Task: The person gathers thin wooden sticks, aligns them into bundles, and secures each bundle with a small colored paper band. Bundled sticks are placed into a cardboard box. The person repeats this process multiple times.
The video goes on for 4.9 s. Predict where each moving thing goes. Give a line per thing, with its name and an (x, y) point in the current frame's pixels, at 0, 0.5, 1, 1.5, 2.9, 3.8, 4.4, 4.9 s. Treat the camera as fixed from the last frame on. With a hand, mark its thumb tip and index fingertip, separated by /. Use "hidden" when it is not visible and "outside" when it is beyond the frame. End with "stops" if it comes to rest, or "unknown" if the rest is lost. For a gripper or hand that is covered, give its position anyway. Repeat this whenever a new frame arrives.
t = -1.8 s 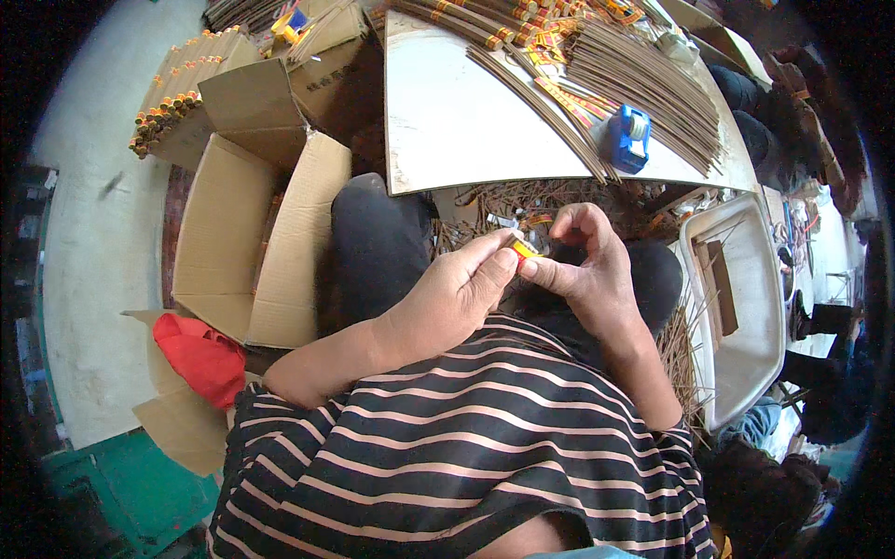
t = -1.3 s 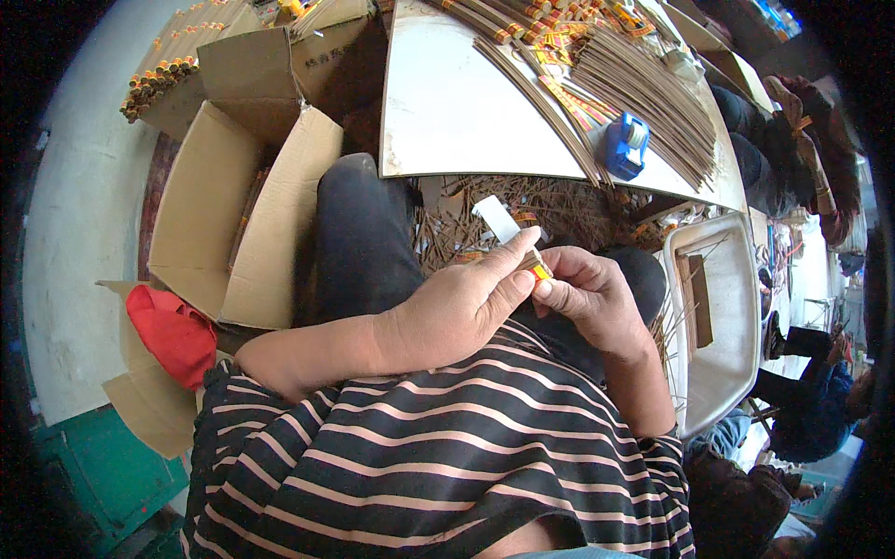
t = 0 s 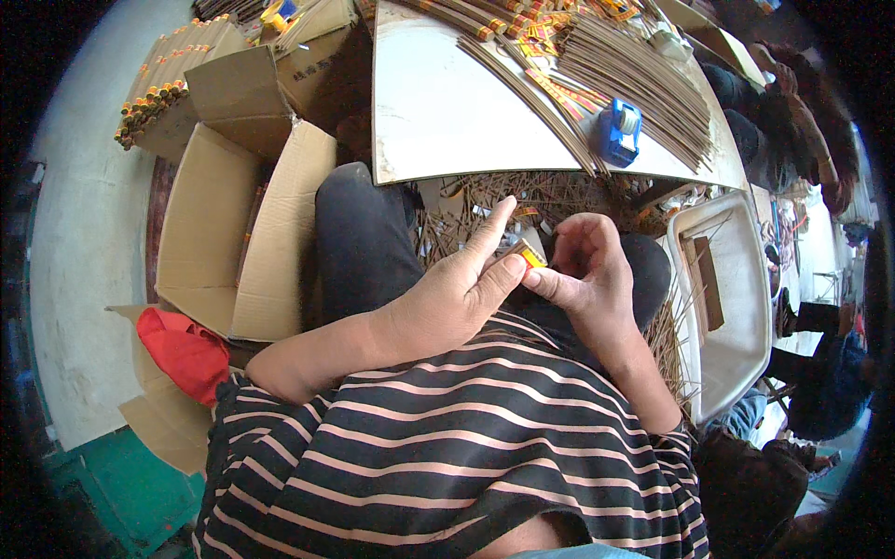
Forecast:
bundle of thin wooden sticks: (515, 268) (523, 278) (531, 303) (523, 300) (484, 267) (465, 299) (452, 303) (465, 295)
red and yellow paper band: (530, 257) (539, 272) (553, 302) (547, 288) (522, 252) (518, 250) (522, 249) (531, 236)
left hand: (521, 266)/(507, 207) (532, 282)/(515, 208) (542, 306)/(529, 231) (546, 297)/(527, 234) (512, 254)/(511, 232) (501, 232)/(518, 268) (507, 224)/(524, 261) (518, 229)/(526, 267)
right hand: (528, 270)/(554, 246) (533, 292)/(531, 286) (543, 326)/(529, 291) (547, 303)/(538, 288) (510, 283)/(528, 276) (511, 275)/(535, 268) (509, 276)/(522, 239) (522, 258)/(535, 237)

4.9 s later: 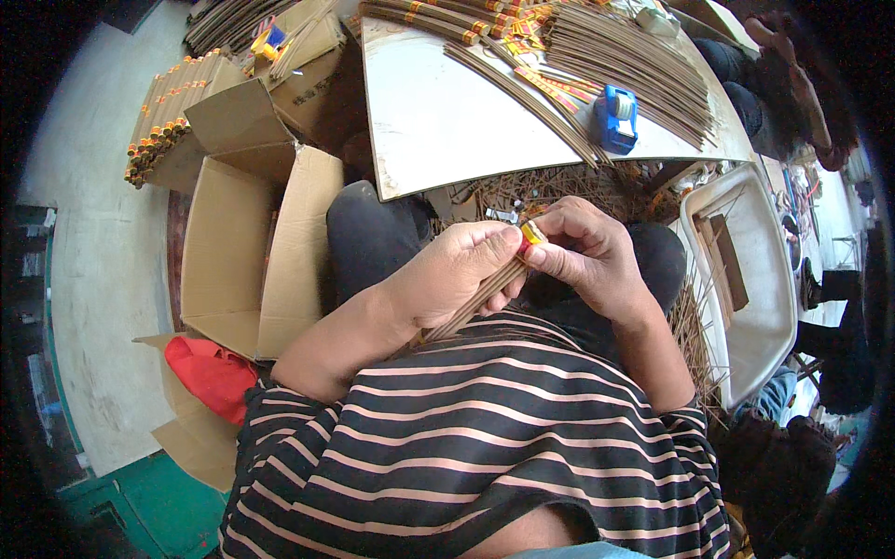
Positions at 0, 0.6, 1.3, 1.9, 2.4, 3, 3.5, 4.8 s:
bundle of thin wooden sticks: (470, 302) (478, 297) (551, 151) (563, 139) (562, 141) (538, 126) (492, 244) (492, 273)
red and yellow paper band: (530, 238) (531, 229) (612, 69) (622, 73) (622, 72) (623, 60) (594, 160) (581, 189)
left hand: (515, 232)/(528, 269) (529, 237)/(533, 261) (609, 63)/(613, 89) (624, 68)/(625, 87) (623, 68)/(624, 86) (619, 57)/(621, 81) (582, 148)/(593, 171) (572, 187)/(577, 202)
right hand: (522, 261)/(535, 238) (533, 246)/(529, 230) (627, 131)/(624, 140) (634, 134)/(629, 136) (622, 154)/(622, 165) (655, 142)/(650, 150) (612, 172)/(611, 188) (584, 215)/(604, 214)

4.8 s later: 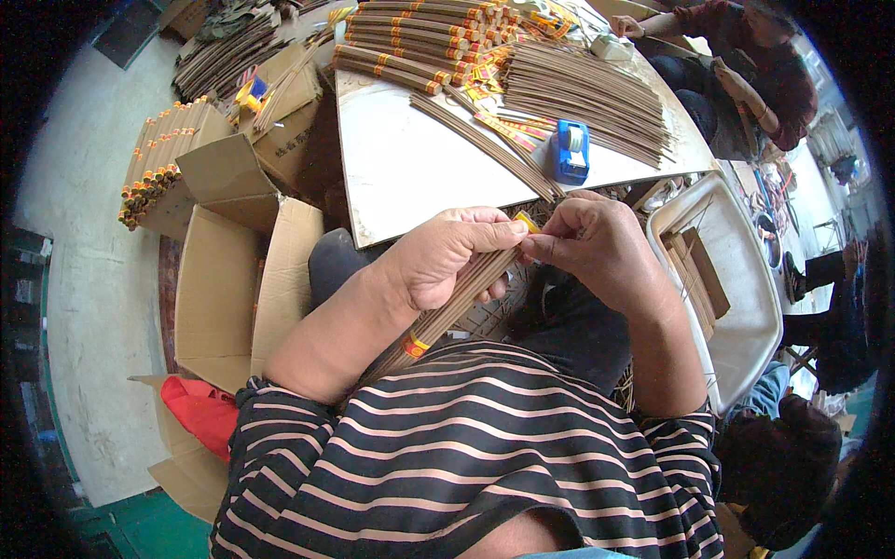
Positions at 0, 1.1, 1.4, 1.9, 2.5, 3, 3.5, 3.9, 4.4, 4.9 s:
bundle of thin wooden sticks: (450, 307) (449, 310) (455, 307) (459, 303) (457, 312) (466, 311) (457, 303) (387, 153) (394, 117) (515, 92)
red and yellow paper band: (524, 225) (516, 232) (515, 226) (514, 234) (518, 234) (515, 247) (515, 234) (327, 48) (255, 78) (464, 217)
left hand: (515, 224)/(523, 237) (504, 228)/(515, 244) (498, 217)/(516, 235) (492, 215)/(529, 237) (502, 228)/(516, 236) (498, 217)/(524, 229) (495, 212)/(524, 211) (391, 49)/(405, 43) (344, 58)/(347, 79) (442, 176)/(434, 155)
right hand: (528, 248)/(550, 245) (525, 254)/(550, 236) (516, 252)/(530, 232) (520, 253)/(524, 238) (526, 243)/(509, 211) (512, 231)/(513, 234) (520, 238)/(504, 207) (550, 194)/(536, 179) (468, 227)/(456, 207) (450, 130)/(465, 134)

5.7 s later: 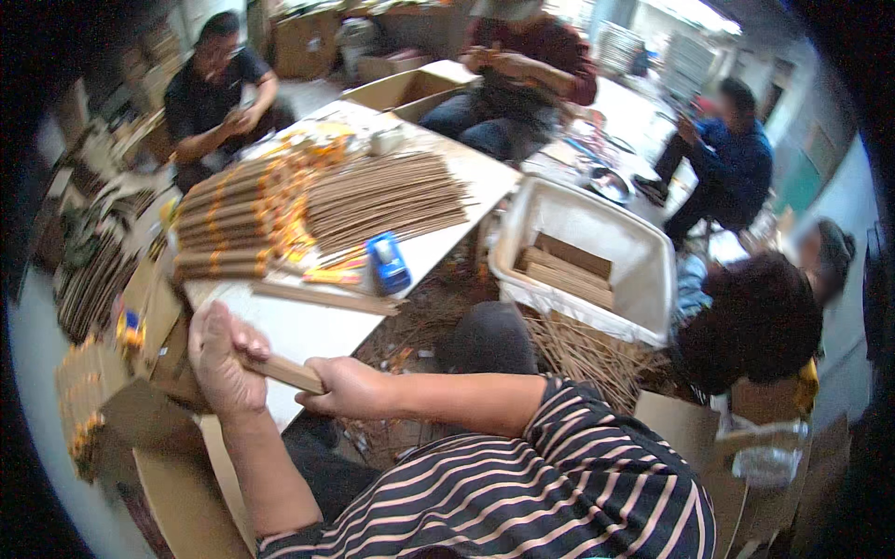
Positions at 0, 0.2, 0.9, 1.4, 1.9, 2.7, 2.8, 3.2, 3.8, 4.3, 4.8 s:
bundle of thin wooden sticks: (296, 376) (326, 390) (327, 374) (286, 326) (251, 297) (340, 392) (339, 497) (362, 516) (341, 469) (317, 444) (309, 446)
red and yellow paper band: (422, 423) (447, 432) (423, 444) hidden hidden hidden hidden hidden hidden hidden hidden
red and yellow paper band: hidden hidden hidden hidden hidden hidden hidden hidden hidden (327, 271) (307, 275)
left hand: (209, 305)/(220, 324) (228, 305)/(236, 321) (287, 325)/(274, 303) (298, 298)/(277, 311) (262, 266)/(252, 290) (371, 391)/(340, 349) (382, 409)/(366, 377) (360, 427)/(383, 438) (324, 426)/(356, 438) (307, 412)/(335, 426) (297, 412)/(324, 425)
right hand: (300, 405)/(311, 389) (318, 417)/(324, 397) (320, 397)/(321, 385) (298, 379)/(278, 349) (263, 338)/(251, 321) (321, 389)/(327, 367) (334, 393)/(340, 380) (350, 403)/(358, 413) (341, 422)/(333, 412) (328, 280)/(336, 267) (314, 280)/(323, 276)

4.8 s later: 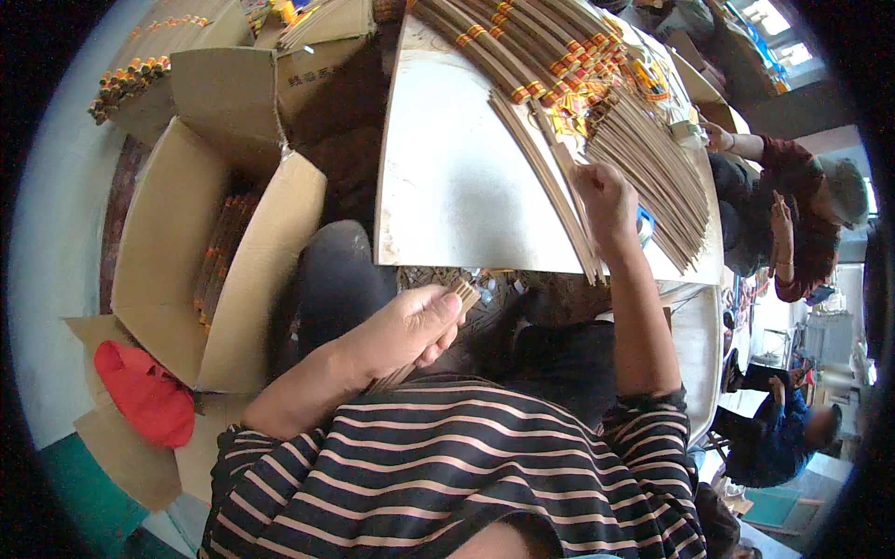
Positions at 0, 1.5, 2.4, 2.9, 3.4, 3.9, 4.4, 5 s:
bundle of thin wooden sticks: (427, 333) (479, 416) (482, 422) (494, 425) (502, 401) (532, 416) (544, 433) (536, 434)
red and yellow paper band: (571, 162) (537, 380) (535, 379) (540, 387) (539, 377) (558, 401) (563, 430) (560, 434)
left hand: (459, 295)/(461, 324) (533, 387)/(531, 385) (528, 387)/(527, 391) (531, 386)/(527, 409) (537, 389)/(539, 359) (551, 415)/(554, 367) (560, 438)/(568, 385) (564, 444)/(542, 364)
right hand: (574, 176)/(580, 180) (544, 395)/(544, 400) (532, 393)/(540, 399) (535, 401)/(547, 400) (536, 390)/(567, 368) (556, 419)/(547, 408) (557, 447)/(549, 426) (557, 456)/(551, 429)

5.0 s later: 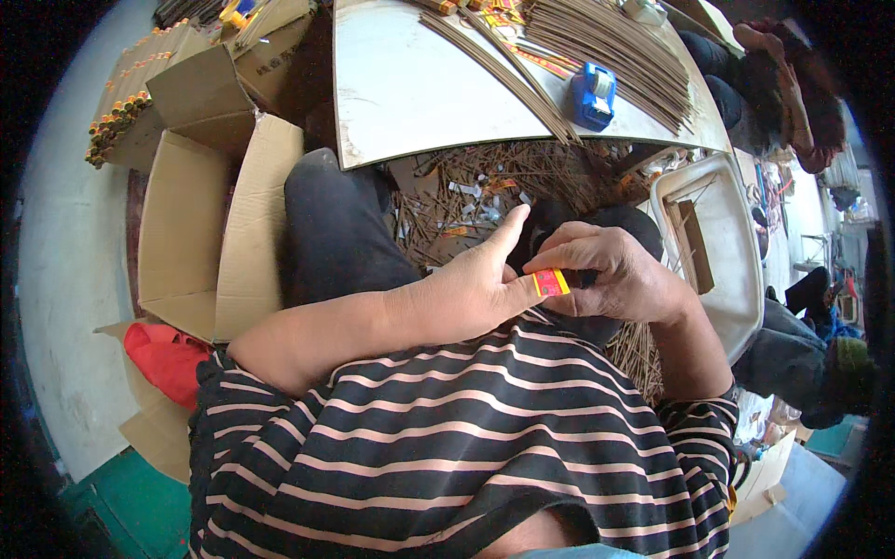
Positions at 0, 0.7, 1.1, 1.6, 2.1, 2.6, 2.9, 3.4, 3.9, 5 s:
bundle of thin wooden sticks: (520, 286) (509, 289) (498, 295) (487, 291) (462, 274) (470, 260) (469, 279) (464, 289) (460, 300) (492, 263)
red and yellow paper band: (550, 284) (554, 274) (551, 285) (539, 251) (521, 241) (515, 220) (508, 233) (505, 245) (529, 253) (563, 208)
left hand: (552, 289)/(517, 218) (532, 269)/(516, 221) (521, 250)/(523, 243) (521, 232)/(544, 267) (503, 220)/(518, 248) (511, 228)/(507, 230) (506, 226)/(508, 243) (496, 230)/(510, 253) (514, 226)/(531, 275) (554, 202)/(561, 239)
right hand: (550, 309)/(532, 273) (550, 286)/(532, 260) (558, 295)/(537, 270) (548, 292)/(532, 276) (540, 313)/(561, 285) (517, 246)/(518, 250) (513, 253)/(516, 253) (509, 265)/(520, 260) (518, 279)/(527, 218) (551, 232)/(562, 201)

